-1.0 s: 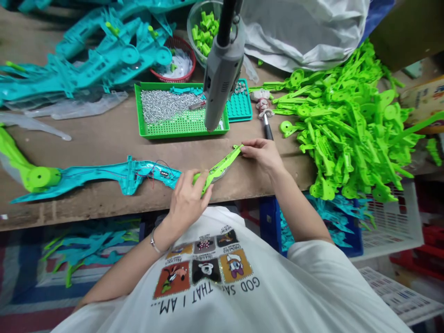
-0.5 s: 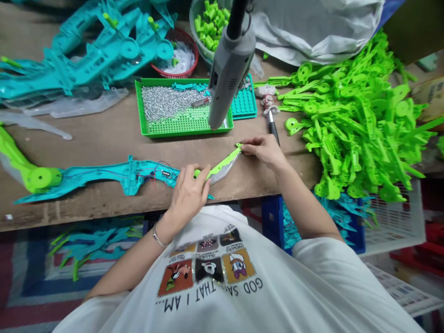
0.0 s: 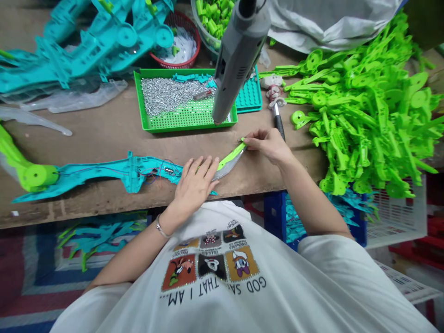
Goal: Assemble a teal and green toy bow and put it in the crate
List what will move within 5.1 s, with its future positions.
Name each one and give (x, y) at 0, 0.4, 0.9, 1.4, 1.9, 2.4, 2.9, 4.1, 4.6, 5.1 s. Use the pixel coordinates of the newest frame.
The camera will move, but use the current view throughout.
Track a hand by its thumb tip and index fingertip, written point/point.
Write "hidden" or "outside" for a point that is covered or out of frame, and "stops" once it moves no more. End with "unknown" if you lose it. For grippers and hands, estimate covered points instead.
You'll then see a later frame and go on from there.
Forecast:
green bow limb piece: (228, 159) (228, 158) (229, 162) (231, 158) (227, 153) (220, 156) (218, 158) (214, 159) stops
gray electric screwdriver: (238, 63) (238, 63) (238, 63) (238, 63) (238, 63) (238, 63) (233, 67) (243, 51) (220, 103) (194, 160)
left hand: (216, 179)/(218, 160) (216, 180)/(219, 160) (203, 173)/(206, 157) (200, 177)/(202, 170) (203, 169)/(204, 165) (196, 173)/(198, 167) (194, 164)/(199, 160) (201, 177)/(193, 159) stops
right hand: (239, 140)/(247, 140) (237, 142)/(242, 145) (223, 160)/(228, 155) (209, 169)/(220, 162) (199, 179)/(208, 175) (207, 170)/(209, 180) (205, 105)/(218, 70) (208, 62)/(214, 62) unknown

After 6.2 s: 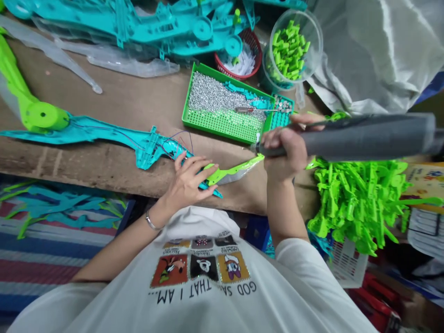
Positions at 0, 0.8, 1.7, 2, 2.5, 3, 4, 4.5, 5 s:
teal bow body with wiring: (148, 148) (148, 148) (148, 148) (148, 148) (148, 148) (148, 148) (201, 177) (203, 181) (206, 181)
green bow limb piece: (234, 169) (234, 169) (234, 169) (234, 169) (234, 169) (234, 169) (261, 194) (274, 184) (274, 184)
gray electric screwdriver: hidden (294, 162) (307, 104) (373, 143) (330, 155) (333, 142) (318, 117) stops
left hand: (214, 184)/(219, 169) (214, 183)/(218, 170) (214, 183)/(218, 169) (213, 183)/(218, 169) (214, 183)/(218, 169) (220, 186)/(221, 170) (225, 176)/(226, 148) (225, 164)/(226, 150) (217, 165)/(235, 164)

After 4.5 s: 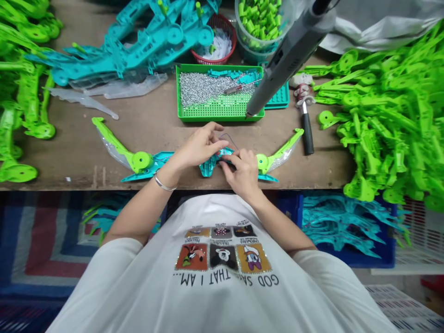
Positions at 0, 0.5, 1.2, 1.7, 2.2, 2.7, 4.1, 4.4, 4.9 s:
left hand: (227, 144)/(225, 132) (219, 148)/(236, 141) (219, 153)/(225, 148) (220, 155)/(221, 155) (218, 154)/(217, 155) (210, 160)/(212, 160) (206, 150)/(212, 135) (212, 149)/(218, 131) (216, 149)/(211, 125)
right hand: (224, 161)/(224, 159) (221, 170)/(219, 168) (228, 151)/(228, 155) (233, 158)/(230, 157) (225, 171)/(222, 166) (217, 156)/(229, 145) (225, 154)/(227, 140) (227, 150)/(226, 141) (218, 144)/(223, 145)

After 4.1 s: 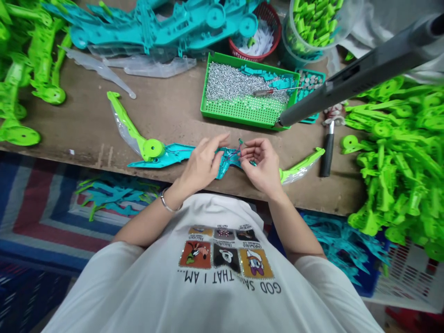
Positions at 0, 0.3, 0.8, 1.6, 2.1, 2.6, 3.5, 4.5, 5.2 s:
left hand: (222, 152)/(232, 137) (227, 151)/(238, 134) (232, 152)/(233, 126) (235, 153)/(231, 122) (233, 156)/(238, 130) (233, 155)/(233, 156) (231, 160)/(232, 161) (224, 179)/(231, 159) (225, 179)/(231, 160)
right hand: (240, 159)/(246, 146) (244, 156)/(245, 147) (234, 147)/(238, 149) (234, 150)/(241, 154) (241, 153)/(238, 151) (243, 154)/(233, 151) (242, 152)/(236, 152) (236, 153)/(233, 155) (231, 153)/(233, 153)

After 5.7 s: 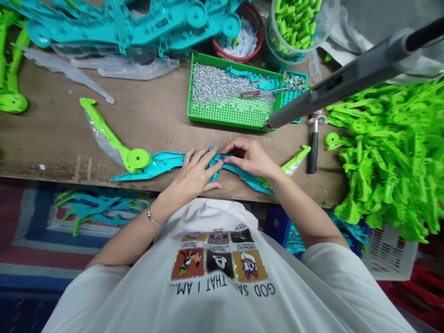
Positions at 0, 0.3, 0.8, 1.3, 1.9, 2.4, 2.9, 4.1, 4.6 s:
teal bow cover shell: (132, 30) (132, 30) (132, 30) (132, 30) (132, 30) (132, 30) (132, 30) (132, 30) (121, 14)
left hand: (217, 184)/(223, 163) (216, 185)/(222, 164) (216, 178)/(223, 163) (221, 172)/(226, 156) (220, 175)/(226, 156) (220, 176)/(227, 157) (220, 174)/(228, 157) stops
right hand: (224, 159)/(223, 156) (225, 157)/(223, 157) (255, 148)/(250, 148) (245, 161)/(246, 162) (250, 166)/(248, 158) (249, 157)/(247, 149) (255, 161)/(248, 156) (207, 97)/(193, 90) outside/(130, 0)

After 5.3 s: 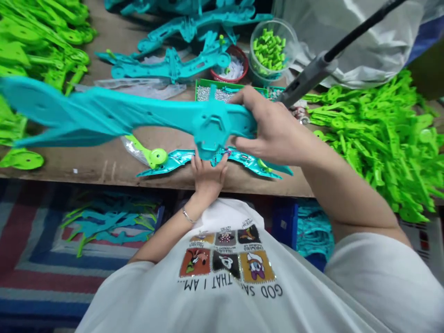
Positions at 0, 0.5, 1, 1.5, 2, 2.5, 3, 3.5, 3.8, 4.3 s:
teal bow cover shell: (210, 125) (273, 151) (272, 154) (241, 143) (228, 153) (223, 159) (220, 160) (220, 159) (219, 163) (219, 163)
left hand: (226, 167)/(226, 156) (225, 167)/(226, 155) (222, 172)/(226, 161) (224, 173)/(226, 162) (226, 174)/(223, 166) (229, 175)/(224, 170) (181, 183)/(183, 172) (150, 153)/(143, 138) (142, 146)/(130, 130) (222, 160)/(220, 152)
right hand: (238, 140)/(230, 115) (286, 161)/(279, 149) (281, 164)/(277, 153) (249, 155)/(243, 138) (242, 161)/(231, 141) (233, 165)/(225, 148) (230, 167)/(225, 146) (230, 166)/(225, 145) (229, 170)/(222, 147) (222, 185)/(221, 181)

